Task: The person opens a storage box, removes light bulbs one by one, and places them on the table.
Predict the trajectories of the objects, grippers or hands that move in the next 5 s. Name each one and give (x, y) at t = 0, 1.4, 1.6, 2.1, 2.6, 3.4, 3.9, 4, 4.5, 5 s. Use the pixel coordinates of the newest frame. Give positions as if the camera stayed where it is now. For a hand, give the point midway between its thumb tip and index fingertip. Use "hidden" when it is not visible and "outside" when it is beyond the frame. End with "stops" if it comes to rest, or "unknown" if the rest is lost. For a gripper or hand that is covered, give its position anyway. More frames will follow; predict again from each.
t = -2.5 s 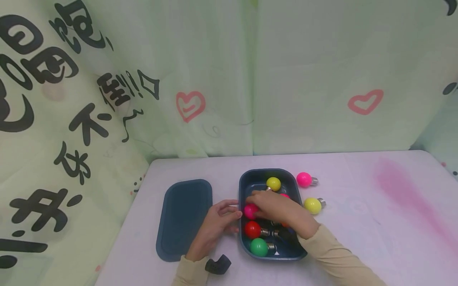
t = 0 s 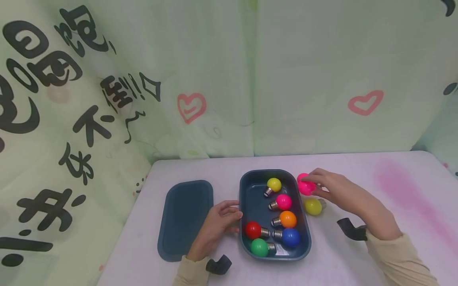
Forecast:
right hand: (310, 191) (312, 195) (311, 195) (311, 194) (306, 193) (286, 198) (274, 207) (272, 209) (265, 222) (260, 228)

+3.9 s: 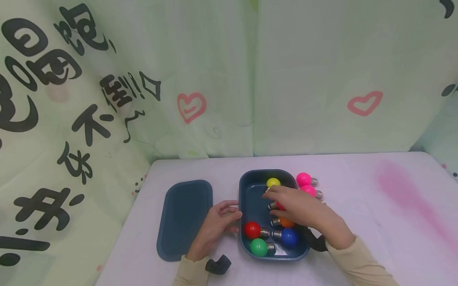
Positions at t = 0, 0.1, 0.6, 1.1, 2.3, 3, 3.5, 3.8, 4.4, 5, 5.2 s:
red light bulb: (255, 230) (255, 230) (255, 230) (253, 230) (256, 227) (269, 223) (282, 218) (290, 217) (304, 215) (317, 217) (319, 219)
right hand: (273, 207) (272, 209) (264, 222) (259, 228) (260, 227) (273, 224) (287, 222) (294, 222) (306, 222) (319, 223) (322, 225)

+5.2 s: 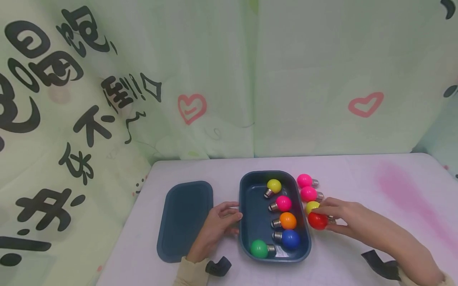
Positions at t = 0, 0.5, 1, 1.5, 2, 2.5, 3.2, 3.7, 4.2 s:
right hand: (323, 226) (325, 228) (324, 229) (324, 228) (324, 227) (321, 224) (303, 226) (290, 230) (278, 236)

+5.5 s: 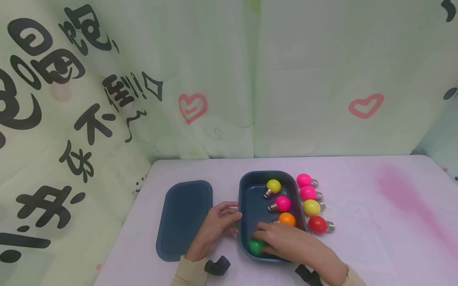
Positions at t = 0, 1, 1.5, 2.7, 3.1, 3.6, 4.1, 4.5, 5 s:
green light bulb: (258, 246) (261, 242) (272, 235) (307, 224) (317, 225) (323, 230) (324, 237) (322, 241) (323, 241)
right hand: (262, 247) (266, 244) (276, 239) (309, 229) (318, 231) (325, 236) (324, 242) stops

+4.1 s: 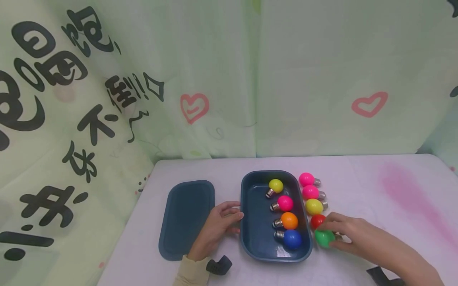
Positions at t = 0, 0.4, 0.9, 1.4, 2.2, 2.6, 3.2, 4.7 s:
right hand: (327, 243) (328, 245) (329, 244) (324, 240) (302, 234) (294, 239) (289, 244) (290, 248)

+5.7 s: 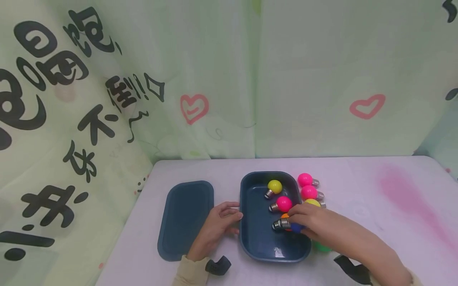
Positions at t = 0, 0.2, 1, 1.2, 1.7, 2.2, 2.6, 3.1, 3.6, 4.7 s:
blue light bulb: (293, 226) (298, 222) (317, 207) (320, 203) (327, 196) (332, 191) stops
right hand: (300, 232) (303, 228) (320, 214) (323, 209) (329, 201) (333, 197) (335, 194) (335, 195) (333, 194) (325, 196)

